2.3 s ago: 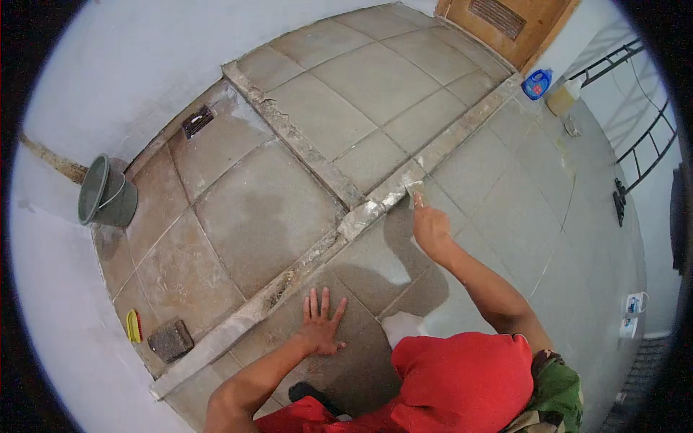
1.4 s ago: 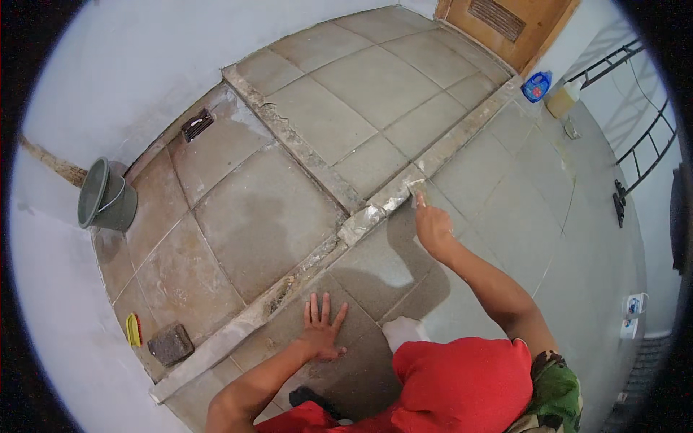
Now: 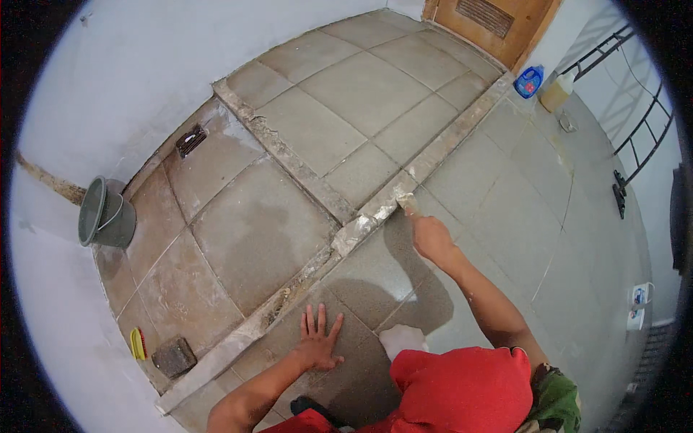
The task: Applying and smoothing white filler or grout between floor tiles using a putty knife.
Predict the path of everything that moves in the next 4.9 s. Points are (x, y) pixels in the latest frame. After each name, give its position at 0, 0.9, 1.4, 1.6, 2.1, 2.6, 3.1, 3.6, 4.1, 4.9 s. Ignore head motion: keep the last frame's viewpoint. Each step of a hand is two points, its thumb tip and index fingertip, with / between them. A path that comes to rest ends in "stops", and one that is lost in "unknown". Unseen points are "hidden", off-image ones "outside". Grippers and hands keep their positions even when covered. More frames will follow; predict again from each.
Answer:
right hand: (418, 227)/(409, 208) (415, 217)/(411, 200) (417, 219)/(410, 199) (418, 219)/(411, 197) (415, 215)/(410, 195) (417, 214)/(408, 191) (415, 219)/(408, 197) (419, 222)/(414, 201) stops

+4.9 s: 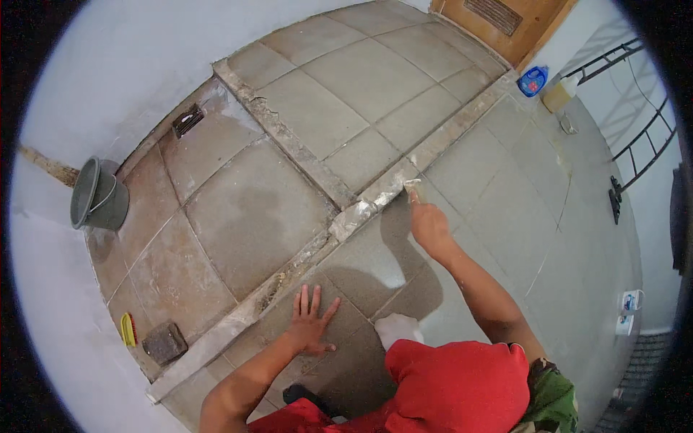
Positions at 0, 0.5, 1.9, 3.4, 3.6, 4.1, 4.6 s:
putty knife: (414, 193) (415, 193) (400, 209) (395, 206) (398, 203) (395, 206) (393, 207)
right hand: (418, 211)/(416, 191) (419, 208)/(418, 187) (410, 234)/(401, 205) (402, 228)/(397, 204) stops

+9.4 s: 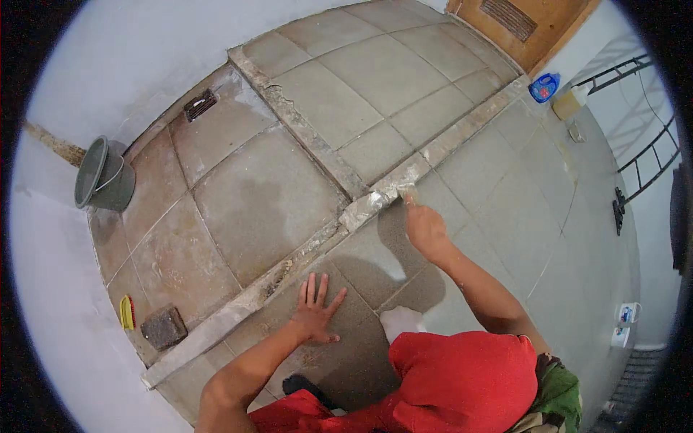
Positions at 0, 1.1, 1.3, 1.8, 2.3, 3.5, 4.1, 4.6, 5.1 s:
putty knife: (408, 197) (401, 205) (400, 205) (406, 209) stops
right hand: (412, 218)/(410, 197) (411, 218)/(405, 197) (413, 218)/(407, 196) (414, 225)/(410, 199) (413, 236)/(408, 204) (400, 229)/(402, 207) (411, 224)/(410, 204) (403, 234)/(401, 211) (404, 228)/(403, 205)

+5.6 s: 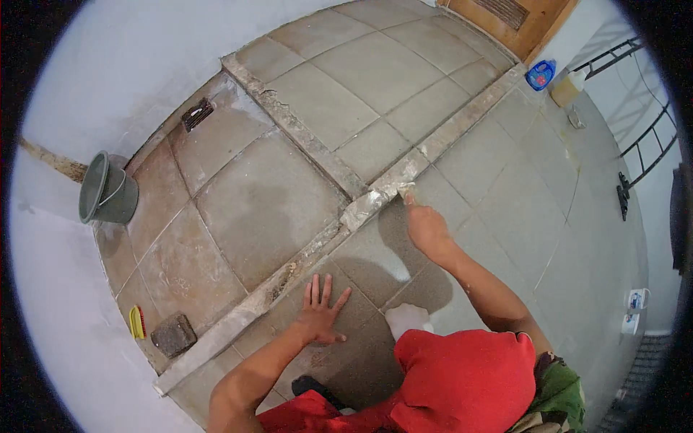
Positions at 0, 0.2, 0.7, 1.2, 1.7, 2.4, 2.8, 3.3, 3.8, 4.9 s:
putty knife: (408, 197) (412, 195) (416, 190) (414, 195) (412, 195) (409, 203) (412, 198) (409, 205) (406, 206) (393, 199)
right hand: (415, 211)/(413, 192) (420, 211)/(418, 191) (422, 213)/(418, 188) (423, 213)/(418, 190) (420, 212)/(415, 186) (418, 221)/(412, 196) (419, 221)/(413, 195) (420, 223)/(411, 200) (416, 222)/(408, 202) (406, 216)/(396, 196)

